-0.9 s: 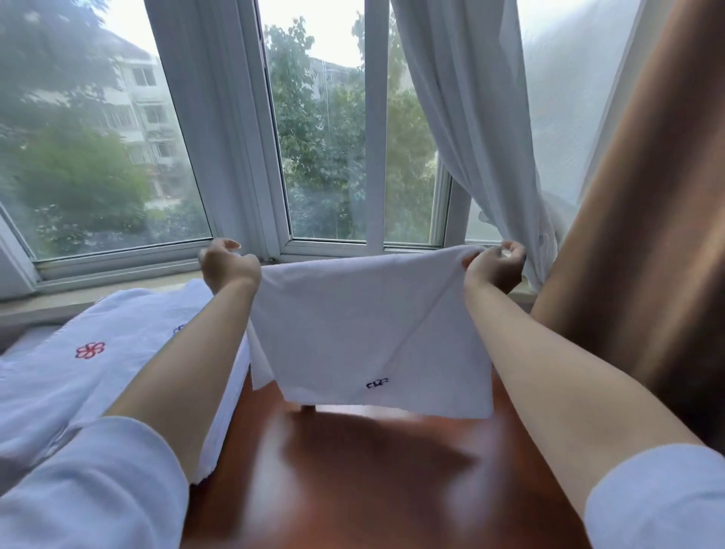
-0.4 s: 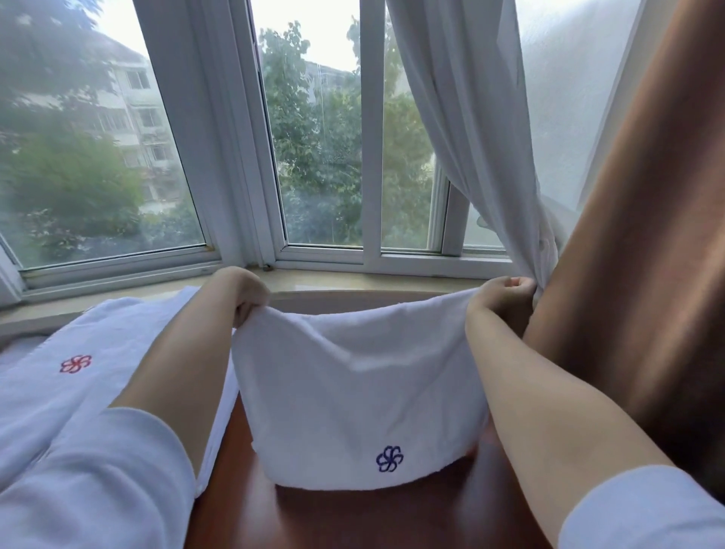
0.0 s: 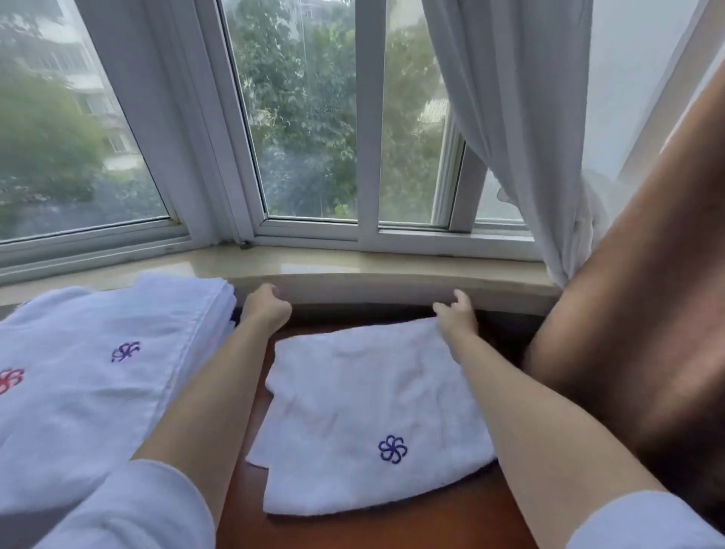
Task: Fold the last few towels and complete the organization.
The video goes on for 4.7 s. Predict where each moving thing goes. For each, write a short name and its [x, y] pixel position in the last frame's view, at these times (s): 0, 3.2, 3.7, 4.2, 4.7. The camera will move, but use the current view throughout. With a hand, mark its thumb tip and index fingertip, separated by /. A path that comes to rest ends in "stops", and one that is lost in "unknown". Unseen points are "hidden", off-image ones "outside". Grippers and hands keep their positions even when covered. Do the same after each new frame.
white towel with blue flower: [374, 413] [367, 403] [364, 395] [364, 380] [365, 396]
left hand: [276, 314]/[273, 296] [292, 465]/[298, 465] [298, 421]/[301, 427] [263, 382]/[259, 389] [252, 439]/[254, 446]
right hand: [437, 305]/[455, 289] [414, 424]/[410, 416] [402, 385]/[399, 385] [473, 379]/[473, 366] [489, 445]/[502, 430]

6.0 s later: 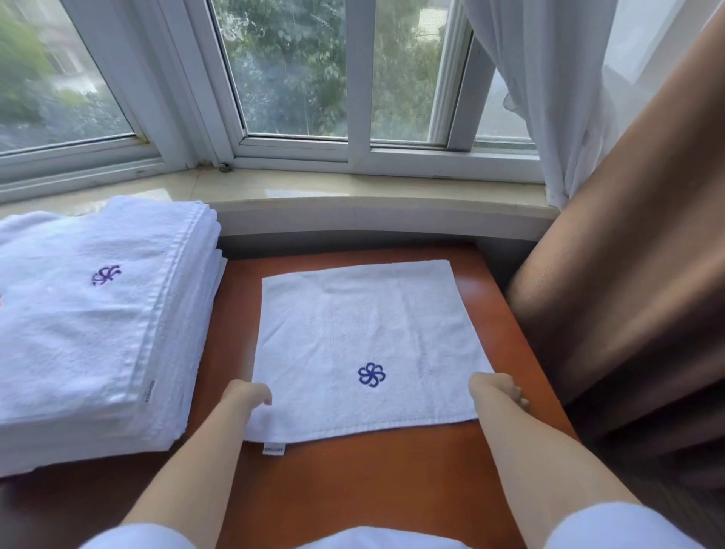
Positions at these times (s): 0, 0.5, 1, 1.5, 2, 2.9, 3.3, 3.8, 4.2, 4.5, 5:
white towel with blue flower: hidden [367, 354] [365, 354] [373, 368] [378, 349] [373, 336] [372, 338] [377, 337] [377, 340] [370, 364] [336, 393]

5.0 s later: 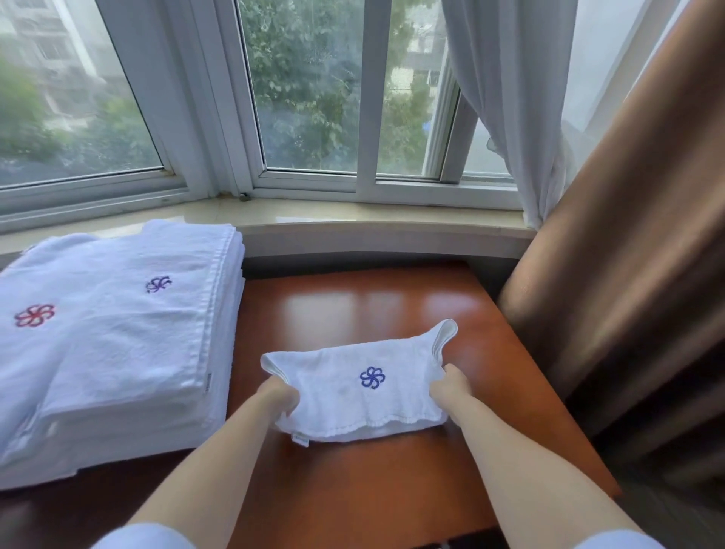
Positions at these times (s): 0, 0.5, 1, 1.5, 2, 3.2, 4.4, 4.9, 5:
white towel with blue flower: [365, 387] [363, 399] [361, 406] [340, 401] [340, 401] [347, 380] outside outside outside
left hand: [287, 401]/[295, 395] [299, 362]/[307, 362] [303, 418]/[297, 403] [295, 399]/[265, 417] [302, 415]/[299, 366] [284, 338]/[287, 331] outside outside outside
right hand: [435, 382]/[435, 381] [399, 344]/[400, 344] [395, 382]/[392, 374] [386, 389]/[384, 384] [394, 391]/[391, 386] [394, 339]/[383, 325] outside outside outside

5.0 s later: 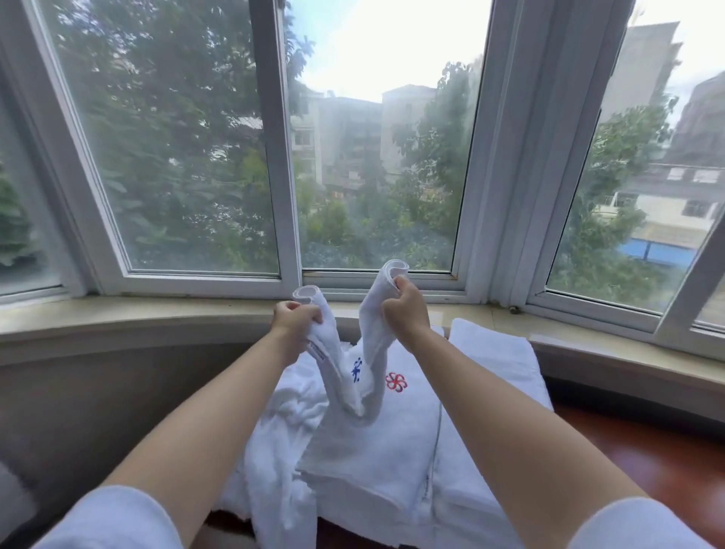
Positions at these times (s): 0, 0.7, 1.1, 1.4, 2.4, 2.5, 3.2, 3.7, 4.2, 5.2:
white towel with blue flower: [357, 371] [367, 338] [378, 330] [326, 315] [269, 381] [272, 381] [286, 413] [297, 387] [289, 410] [265, 347]
left hand: [322, 315]/[310, 308] [330, 319]/[332, 317] [340, 315]/[345, 313] [303, 292]/[300, 289] [235, 361]/[233, 371] [232, 371]/[231, 379] [265, 352]/[260, 364] [295, 322]/[296, 324] [268, 360]/[265, 361] [250, 337]/[251, 349]
right hand: [395, 310]/[383, 285] [391, 288]/[384, 262] [400, 275]/[396, 255] [343, 283]/[340, 261] [320, 337]/[342, 323] [314, 361]/[334, 356] [323, 359]/[347, 357] [336, 329]/[342, 326] [318, 370]/[339, 367] [266, 345]/[260, 346]

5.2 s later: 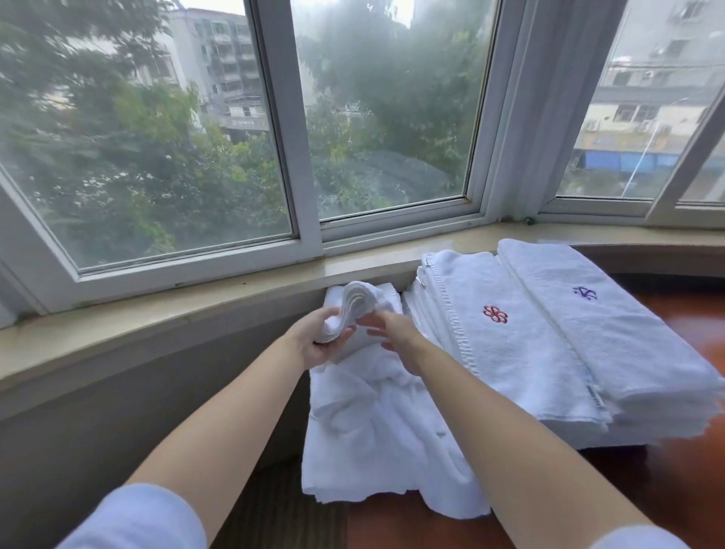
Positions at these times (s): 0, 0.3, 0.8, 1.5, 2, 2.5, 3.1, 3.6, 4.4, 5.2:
white towel with blue flower: [357, 317] [356, 315] [360, 326] [362, 376] [361, 386] [358, 381] [378, 373] [384, 398] stops
white towel with purple flower: [383, 413] [370, 392] [406, 425] [480, 509] [491, 298] [476, 326] [476, 326] [476, 326] [483, 291] [583, 227]
small stack of folded white towels: [346, 470] [346, 470] [346, 470] [346, 470] [346, 470] [350, 484] [384, 485] [385, 493] hidden hidden
left hand: [345, 310]/[353, 322] [326, 301]/[315, 297] [347, 308]/[328, 286] [372, 436]/[383, 408] [344, 428]/[367, 429] [333, 419]/[322, 423] [370, 423]/[369, 425] [366, 374]/[368, 365] [414, 201]/[418, 206] [553, 174]/[555, 168]
right hand: [368, 314]/[357, 317] [336, 397]/[365, 338] [403, 391]/[396, 387] [447, 458]/[451, 452] [457, 301]/[467, 260] [382, 436]/[414, 395] [417, 429]/[436, 417] [411, 394]/[414, 377] [554, 216]/[553, 214] [557, 234]/[558, 228]

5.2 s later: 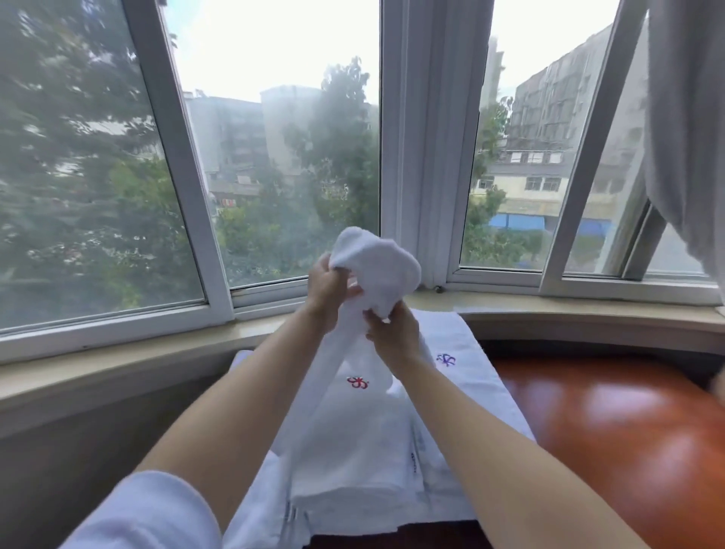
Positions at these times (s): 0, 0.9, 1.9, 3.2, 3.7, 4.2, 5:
white towel with purple flower: [357, 306] [611, 293] [637, 423] outside outside [718, 467] outside
left hand: [351, 261]/[353, 255] [581, 305]/[592, 289] [603, 439]/[579, 438] [669, 528]/[636, 520] [666, 492]/[672, 500] [625, 431]/[631, 424] [640, 470]/[611, 469]
right hand: [365, 309]/[373, 303] [634, 271]/[633, 270] [665, 424]/[662, 421] outside outside [718, 429]/[711, 426] outside

